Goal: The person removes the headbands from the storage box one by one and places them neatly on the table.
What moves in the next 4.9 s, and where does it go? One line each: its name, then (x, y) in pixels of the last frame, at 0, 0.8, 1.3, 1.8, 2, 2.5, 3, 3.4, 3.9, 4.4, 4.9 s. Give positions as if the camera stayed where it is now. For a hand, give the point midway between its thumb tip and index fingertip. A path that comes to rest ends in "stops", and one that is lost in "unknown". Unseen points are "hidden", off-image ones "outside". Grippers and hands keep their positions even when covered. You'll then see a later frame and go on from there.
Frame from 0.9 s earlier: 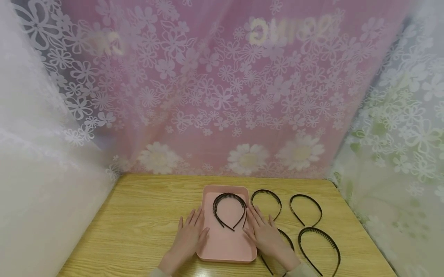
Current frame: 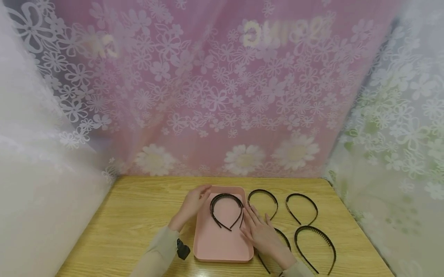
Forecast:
black toothed headband: (227, 210) (228, 211) (227, 213) (226, 215) (226, 217) (224, 215) (220, 201) (216, 196) (206, 199) (186, 201) (167, 201)
left hand: (217, 187) (227, 193) (229, 195) (229, 202) (229, 202) (228, 197) (219, 185) (213, 180) (202, 181) (185, 183) (169, 182)

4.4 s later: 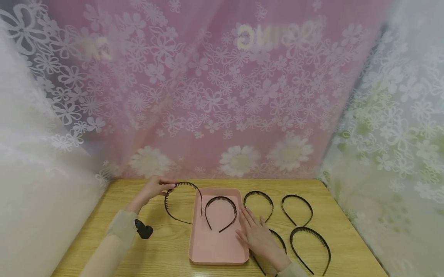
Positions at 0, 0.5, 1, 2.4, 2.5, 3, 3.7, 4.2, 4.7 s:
black toothed headband: (183, 202) (164, 202) (148, 207) (135, 214) stops
left hand: (181, 183) (165, 184) (153, 189) (146, 197) (145, 197) (155, 184) (179, 185) (190, 187) (203, 187)

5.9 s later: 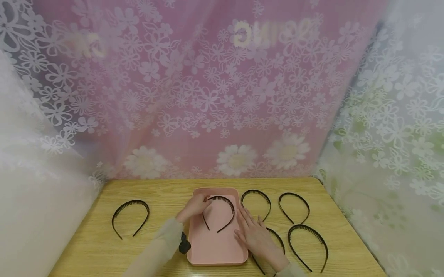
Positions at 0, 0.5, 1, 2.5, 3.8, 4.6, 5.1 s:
black toothed headband: (219, 213) (221, 216) (222, 225) (217, 204) (205, 200) (188, 200) (176, 202)
left hand: (217, 197) (216, 202) (219, 211) (209, 191) (196, 188) (179, 189) (168, 191)

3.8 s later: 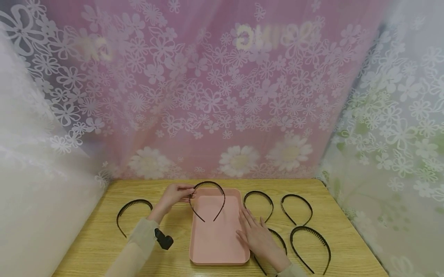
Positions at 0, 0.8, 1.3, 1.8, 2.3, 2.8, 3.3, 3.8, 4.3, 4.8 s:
black toothed headband: (207, 200) (191, 200) (179, 201) (173, 206) (175, 212) stops
left hand: (199, 188) (182, 189) (172, 191) (166, 195) (170, 199) (170, 199) (169, 202) (169, 200) (170, 198) (176, 202)

